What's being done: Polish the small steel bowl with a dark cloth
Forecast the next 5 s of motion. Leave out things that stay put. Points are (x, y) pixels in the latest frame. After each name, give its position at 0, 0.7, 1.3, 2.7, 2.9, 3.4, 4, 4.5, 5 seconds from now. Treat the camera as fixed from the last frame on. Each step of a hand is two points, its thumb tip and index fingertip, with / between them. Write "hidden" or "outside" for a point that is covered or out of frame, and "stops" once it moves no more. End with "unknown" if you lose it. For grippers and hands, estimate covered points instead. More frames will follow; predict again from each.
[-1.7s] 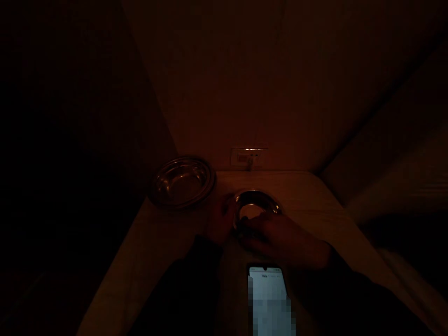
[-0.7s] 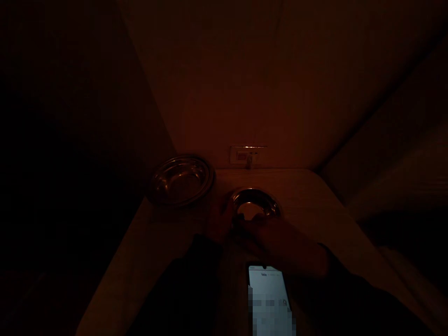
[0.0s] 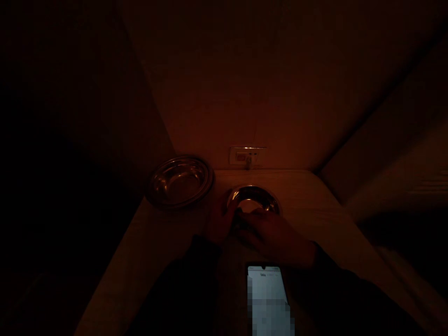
small steel bowl: (253, 208) (254, 214) (253, 215) (257, 213) (256, 216) (258, 215) (256, 217) (256, 213) (256, 211)
dark cloth: (241, 221) (243, 232) (247, 236) (240, 227) (250, 237) (238, 227) (248, 239) (237, 223) (239, 221)
right hand: (240, 232)/(235, 219) (244, 243)/(236, 232) (252, 246)/(243, 239) (239, 240)/(233, 225) (253, 247)/(245, 241) (235, 240)/(231, 222) (252, 249)/(243, 242) (234, 234)/(233, 216) (239, 235)/(238, 222)

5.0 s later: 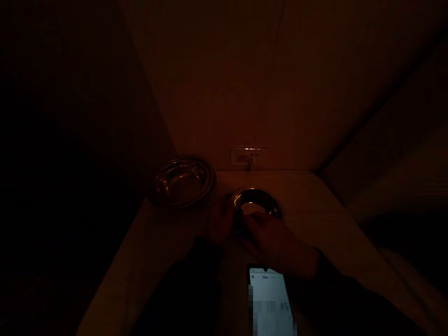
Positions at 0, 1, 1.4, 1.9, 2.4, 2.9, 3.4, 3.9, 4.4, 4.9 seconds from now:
dark cloth: (240, 222) (239, 223) (243, 227) (239, 224) (251, 236) (243, 219) (252, 230) (242, 225) (256, 239) (245, 231)
right hand: (240, 237)/(239, 223) (235, 233)/(234, 212) (245, 240)/(240, 227) (238, 239)/(233, 220) (259, 248)/(247, 239) (242, 228)/(237, 216) (259, 240)/(246, 234) (239, 236)/(234, 220) (265, 247)/(250, 241) (248, 245)/(238, 230)

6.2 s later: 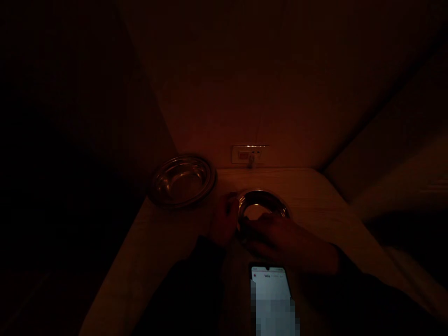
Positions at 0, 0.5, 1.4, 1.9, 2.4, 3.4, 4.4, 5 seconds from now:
dark cloth: (251, 232) (245, 225) (244, 230) (243, 228) (244, 223) (254, 235) (256, 231) (259, 235)
right hand: (249, 243)/(242, 232) (245, 237)/(237, 221) (250, 245)/(240, 229) (243, 244)/(236, 226) (242, 233)/(238, 217) (258, 245)/(247, 237) (260, 244)/(249, 229) (265, 245)/(256, 237)

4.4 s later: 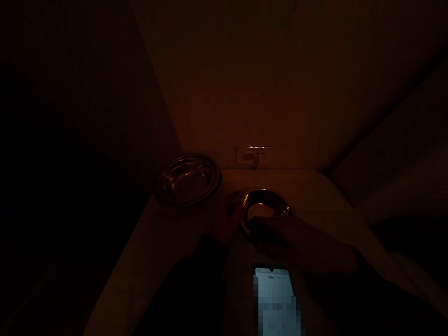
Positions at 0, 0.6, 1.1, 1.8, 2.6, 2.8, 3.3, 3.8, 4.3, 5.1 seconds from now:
dark cloth: (259, 232) (262, 237) (260, 238) (260, 238) (251, 226) (262, 238) (250, 230) (248, 230) (260, 239) (262, 240)
right hand: (263, 245)/(253, 230) (269, 246)/(259, 238) (267, 247)/(255, 237) (270, 250)/(254, 240) (256, 239)/(247, 226) (272, 247)/(258, 242) (252, 243)/(244, 227) (251, 243)/(242, 228) (269, 253)/(257, 245) (273, 252)/(258, 245)

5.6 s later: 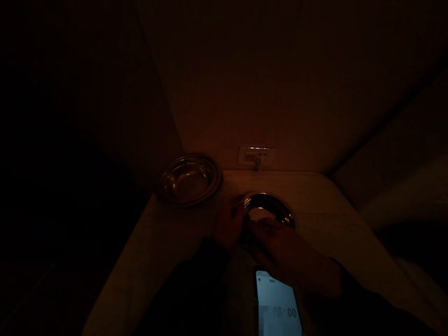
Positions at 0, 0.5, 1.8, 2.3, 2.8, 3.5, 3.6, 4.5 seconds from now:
dark cloth: (249, 231) (250, 234) (251, 227) (255, 239) (263, 243) (262, 243) (261, 243) (269, 241)
right hand: (252, 247)/(242, 227) (255, 249)/(242, 233) (251, 239)/(245, 224) (264, 252)/(250, 238) (273, 257)/(258, 247) (274, 258)/(256, 247) (273, 257)/(256, 247) (280, 252)/(263, 247)

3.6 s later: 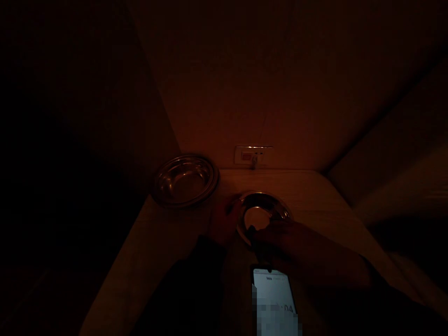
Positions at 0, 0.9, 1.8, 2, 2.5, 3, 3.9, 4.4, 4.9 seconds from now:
small steel bowl: (264, 219) (268, 216) (268, 217) (268, 217) (264, 209) (265, 215) (265, 218) (264, 217) (266, 209)
dark cloth: (258, 242) (266, 240) (261, 239) (261, 238) (246, 224) (263, 239) (253, 237) (257, 238) (250, 224)
right hand: (270, 255)/(254, 246) (277, 249)/(261, 245) (270, 250)/(257, 244) (269, 250)/(255, 244) (252, 240)/(239, 217) (271, 248)/(257, 242) (259, 249)/(246, 239) (264, 253)/(248, 239) (251, 237)/(243, 220)

